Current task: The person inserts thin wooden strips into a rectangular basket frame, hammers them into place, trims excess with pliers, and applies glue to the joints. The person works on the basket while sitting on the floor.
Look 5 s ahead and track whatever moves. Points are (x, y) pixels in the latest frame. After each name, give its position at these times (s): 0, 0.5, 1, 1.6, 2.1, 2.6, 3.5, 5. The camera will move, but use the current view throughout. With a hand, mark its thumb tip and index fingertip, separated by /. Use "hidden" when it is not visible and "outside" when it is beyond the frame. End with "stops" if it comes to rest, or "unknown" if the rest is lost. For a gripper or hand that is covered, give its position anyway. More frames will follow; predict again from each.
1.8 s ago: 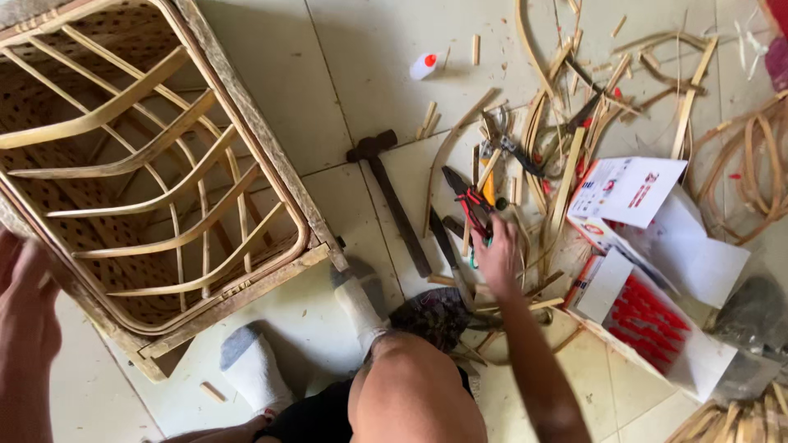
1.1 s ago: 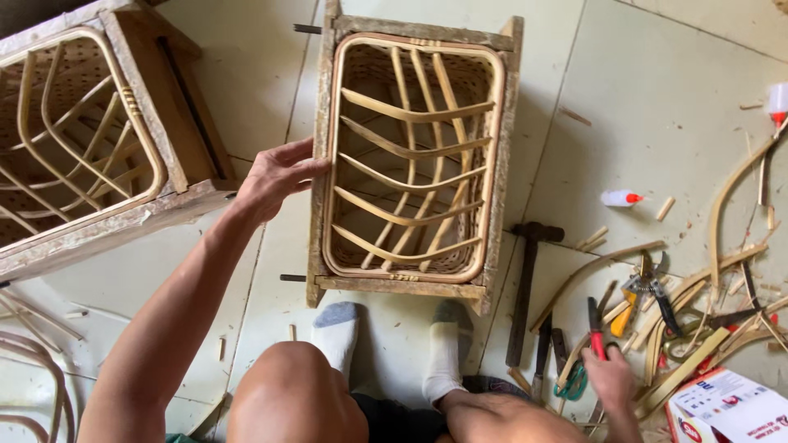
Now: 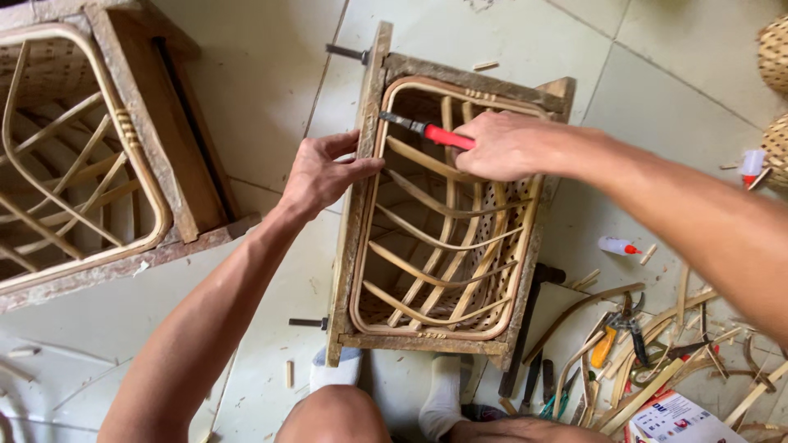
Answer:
red and black pliers: (433, 133) (445, 236) (412, 233) (407, 289) (402, 278) (384, 397) (549, 284) (548, 312)
dark hammer: (524, 322) (524, 322) (524, 322) (524, 322) (524, 322) (524, 322) (524, 322) (335, 348)
left hand: (378, 164)/(357, 133) (361, 245)/(349, 203) (358, 253)/(348, 214) (342, 312)/(331, 271) (345, 315)/(334, 275) (303, 369)/(303, 340) (329, 347)/(339, 330) (314, 328)/(291, 288)
right hand: (466, 158)/(483, 164) (477, 271)/(470, 256) (446, 268)/(448, 263) (442, 325)/(456, 322) (434, 309)/(437, 299) (402, 417)/(416, 405) (529, 300)/(546, 299) (357, 356)/(347, 323)

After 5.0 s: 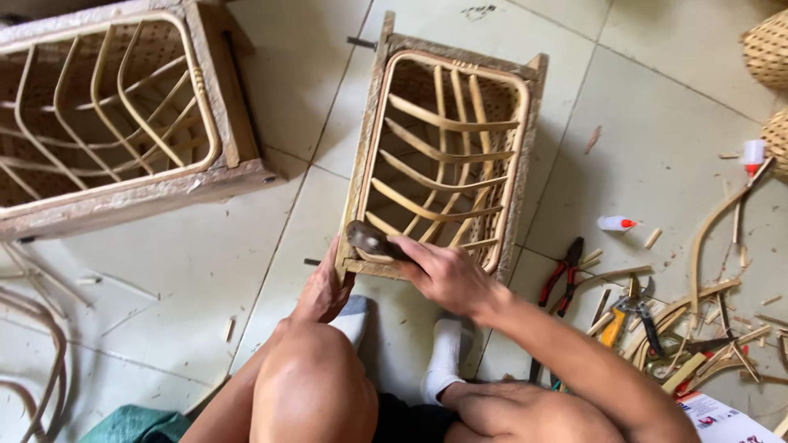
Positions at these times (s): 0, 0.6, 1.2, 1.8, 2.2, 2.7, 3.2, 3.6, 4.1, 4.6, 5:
dark hammer: (384, 246) (373, 220) (412, 284) (526, 296) (541, 236) (554, 92) (525, 56) (472, 35) (564, 187) (517, 296) (457, 235)
left hand: (351, 274)/(335, 235) (354, 274)/(342, 233) (356, 272)/(347, 233) (386, 286)/(391, 251) (384, 276)/(386, 246) (381, 272)/(382, 241) (381, 271)/(381, 239) (384, 270)/(383, 238) (387, 270)/(378, 232) (348, 236)/(343, 218) (346, 236)/(341, 220)
right hand: (400, 263)/(394, 231) (385, 235)/(385, 209) (433, 307)/(425, 274) (525, 315)/(525, 296) (539, 253)/(536, 244) (552, 113)/(543, 120) (521, 73)/(512, 83) (473, 60)/(469, 76) (550, 203)/(541, 209) (516, 317)/(520, 299) (464, 263)/(460, 242)

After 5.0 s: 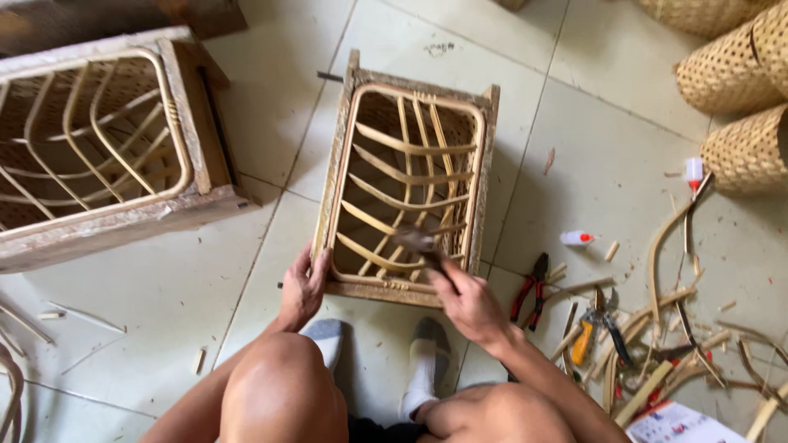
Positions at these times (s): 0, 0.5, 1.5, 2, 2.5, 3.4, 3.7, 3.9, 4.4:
dark hammer: (427, 252) (532, 272) (490, 320) stops
small glue bottle with red nozzle: (575, 237) (575, 237) (575, 237) (575, 237) (575, 237) (578, 245) (590, 217) (539, 166) (466, 96)
rectangular basket in wooden frame: (408, 187) (408, 187) (406, 184) (411, 186) (418, 180) (418, 170) stops
left hand: (325, 254)/(320, 238) (324, 249)/(316, 234) (307, 241)/(311, 250) (333, 250)/(324, 238) (339, 237)/(329, 224) (357, 278)/(357, 243) (362, 280)/(358, 242) (343, 199)/(337, 170) (364, 149)/(344, 108)
right hand: (436, 278)/(432, 259) (514, 290)/(516, 276) (482, 317)/(491, 304) (450, 312)/(469, 289) (448, 307)/(467, 291) (564, 236)/(590, 237) (577, 209)/(584, 211) (529, 180)/(544, 166) (460, 113)/(473, 86)

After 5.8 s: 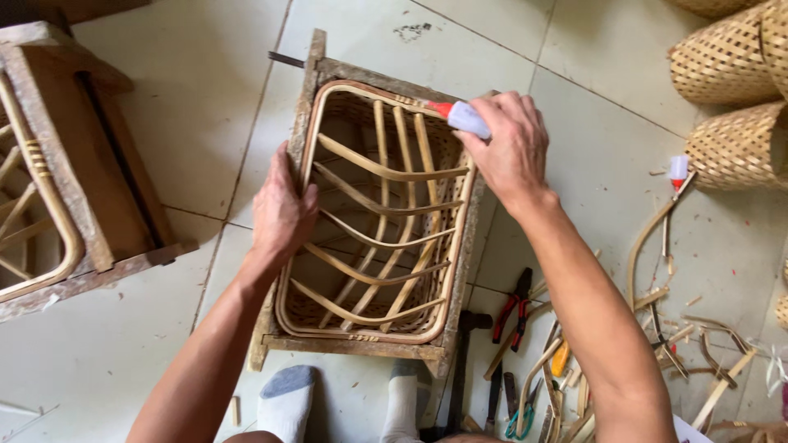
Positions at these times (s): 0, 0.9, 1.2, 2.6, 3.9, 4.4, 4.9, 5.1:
small glue bottle with red nozzle: (464, 117) (487, 123) (519, 164) (479, 285) (465, 380) (485, 411) (473, 409) (470, 418)
left hand: (311, 186)/(282, 139) (304, 184)/(278, 138) (305, 185)/(278, 137) (302, 189)/(279, 143) (298, 185)/(279, 145) (296, 355)/(262, 293) (295, 357)/(263, 310) (302, 366)/(261, 311)
right hand: (457, 134)/(468, 104) (484, 135)/(492, 119) (497, 186)/(504, 175) (467, 281)/(462, 288) (449, 363)/(442, 369) (463, 396)/(480, 368) (463, 391)/(473, 365) (461, 396)/(472, 370)

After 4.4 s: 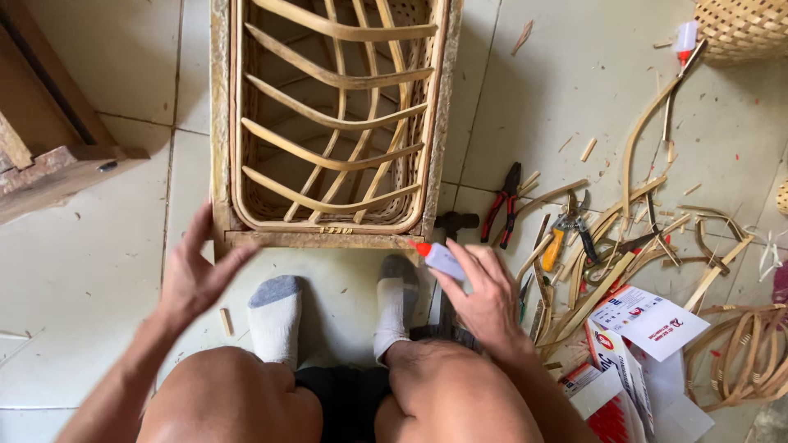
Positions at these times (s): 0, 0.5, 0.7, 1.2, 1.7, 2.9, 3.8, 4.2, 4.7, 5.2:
small glue bottle with red nozzle: (441, 258) (434, 252) (433, 258) (404, 258) (361, 254) (292, 163) (250, 109) (256, 84) (255, 3) outside
left hand: (258, 242)/(214, 184) (264, 252)/(221, 205) (272, 259)/(220, 205) (276, 255)/(227, 208) (277, 257)/(225, 209) (260, 250)/(229, 211) (260, 240)/(233, 209) (258, 238)/(231, 206) (257, 234)/(230, 204) (257, 230)/(231, 199)
right hand: (436, 274)/(452, 244) (435, 267)/(443, 239) (433, 271)/(441, 242) (409, 272)/(410, 242) (368, 266)/(365, 238) (307, 158)/(287, 138) (258, 89)/(243, 79) (268, 58)/(250, 59) outside outside

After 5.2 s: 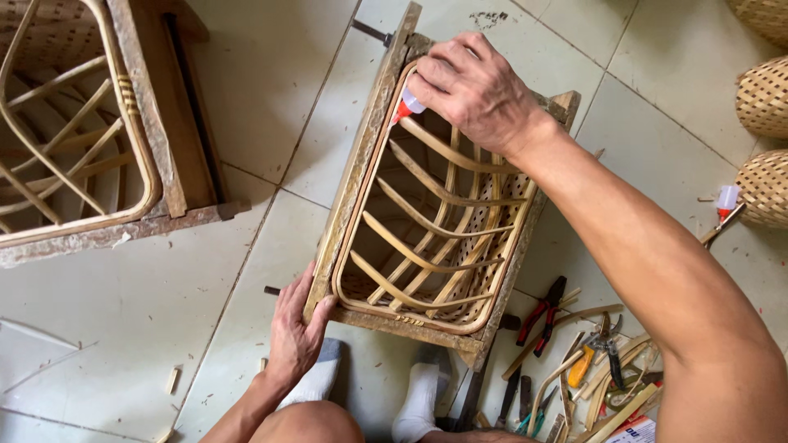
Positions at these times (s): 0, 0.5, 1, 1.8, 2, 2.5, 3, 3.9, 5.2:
small glue bottle with red nozzle: (411, 101) (438, 44) (464, 36) (504, 93) (507, 96) (531, 110) (555, 121) (536, 198) (513, 265)
left hand: (328, 299)/(311, 263) (327, 296)/(310, 261) (327, 293)/(310, 258) (326, 292)/(312, 258) (326, 292)/(312, 258) (321, 291)/(307, 260) (317, 291)/(304, 263) (311, 288)/(305, 268) (309, 301)/(299, 274)
right hand: (426, 84)/(421, 79) (449, 24)/(445, 25) (475, 34)/(477, 21) (508, 105)/(518, 83) (514, 111)/(523, 89) (539, 126)/(549, 105) (562, 132)/(572, 114) (546, 201)/(526, 207) (523, 266)/(504, 270)

